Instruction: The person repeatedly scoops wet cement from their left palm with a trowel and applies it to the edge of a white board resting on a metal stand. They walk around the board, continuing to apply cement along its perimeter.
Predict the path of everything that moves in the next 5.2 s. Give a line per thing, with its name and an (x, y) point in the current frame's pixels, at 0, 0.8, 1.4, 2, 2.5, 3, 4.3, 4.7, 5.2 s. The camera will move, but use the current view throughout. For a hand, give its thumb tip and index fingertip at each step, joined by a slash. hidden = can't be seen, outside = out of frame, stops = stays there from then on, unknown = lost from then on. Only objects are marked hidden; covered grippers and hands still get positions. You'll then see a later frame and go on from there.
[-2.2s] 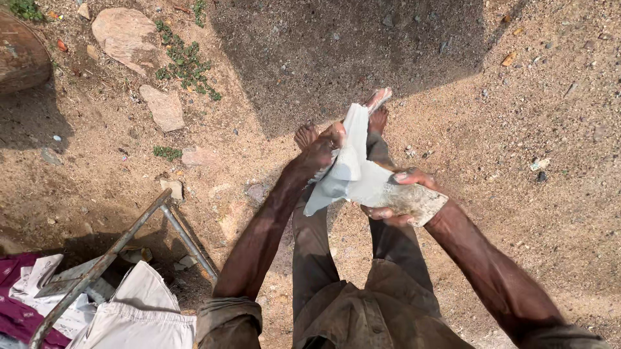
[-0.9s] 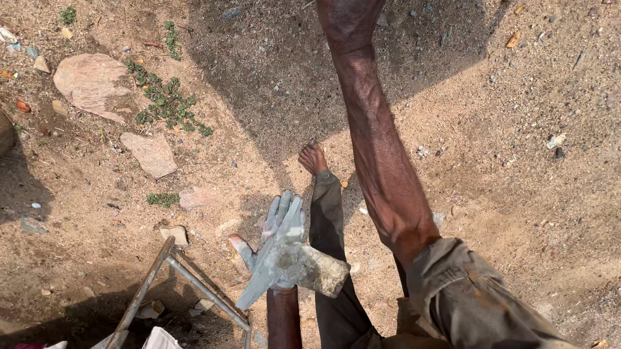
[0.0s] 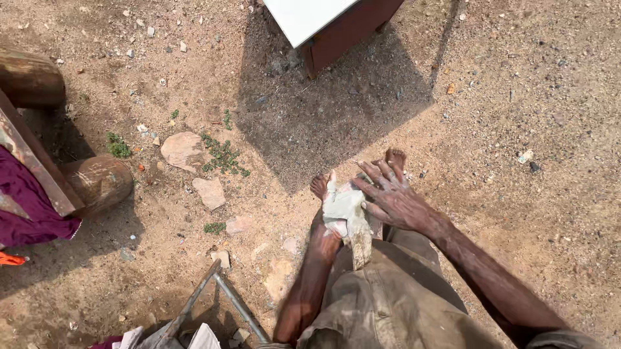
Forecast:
flat cement-coated trowel: (353, 221) (561, 89) (616, 33) outside outside hidden outside outside outside
left hand: (331, 173)/(364, 175) (512, 35)/(538, 33) outside (493, 82)/(501, 79) (467, 113)/(477, 111) (472, 108)/(481, 104) (489, 103)/(495, 94) (493, 102)/(491, 92) (479, 95)/(488, 92)
right hand: (364, 207)/(356, 179) (563, 147)/(591, 88) outside outside outside unknown

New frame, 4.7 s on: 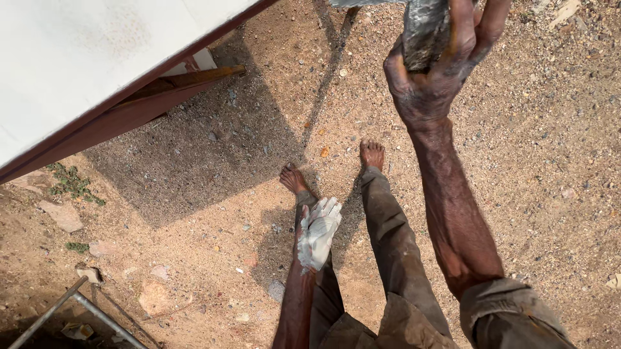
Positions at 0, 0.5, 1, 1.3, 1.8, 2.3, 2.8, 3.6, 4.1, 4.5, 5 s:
flat cement-coated trowel: (423, 21) (393, 19) (408, 24) (395, 20) (373, 186) (409, 115) (363, 37) (422, 279) outside outside hidden
left hand: (301, 231)/(323, 200) (302, 208)/(326, 195) (305, 207)/(329, 196) (304, 199)/(324, 187) (273, 147)/(332, 109) (239, 172)/(286, 141) (238, 220)/(271, 203) (260, 210)/(368, 195) (618, 239)/(617, 115) outside unknown
right hand: (409, 44)/(451, 9) (395, 48)/outside (398, 45)/(437, 1) (398, 69)/(418, 13) (389, 236)/(387, 178) (401, 168)/(416, 110) (345, 109)/(383, 45) (495, 302)/(413, 241) outside outside unknown

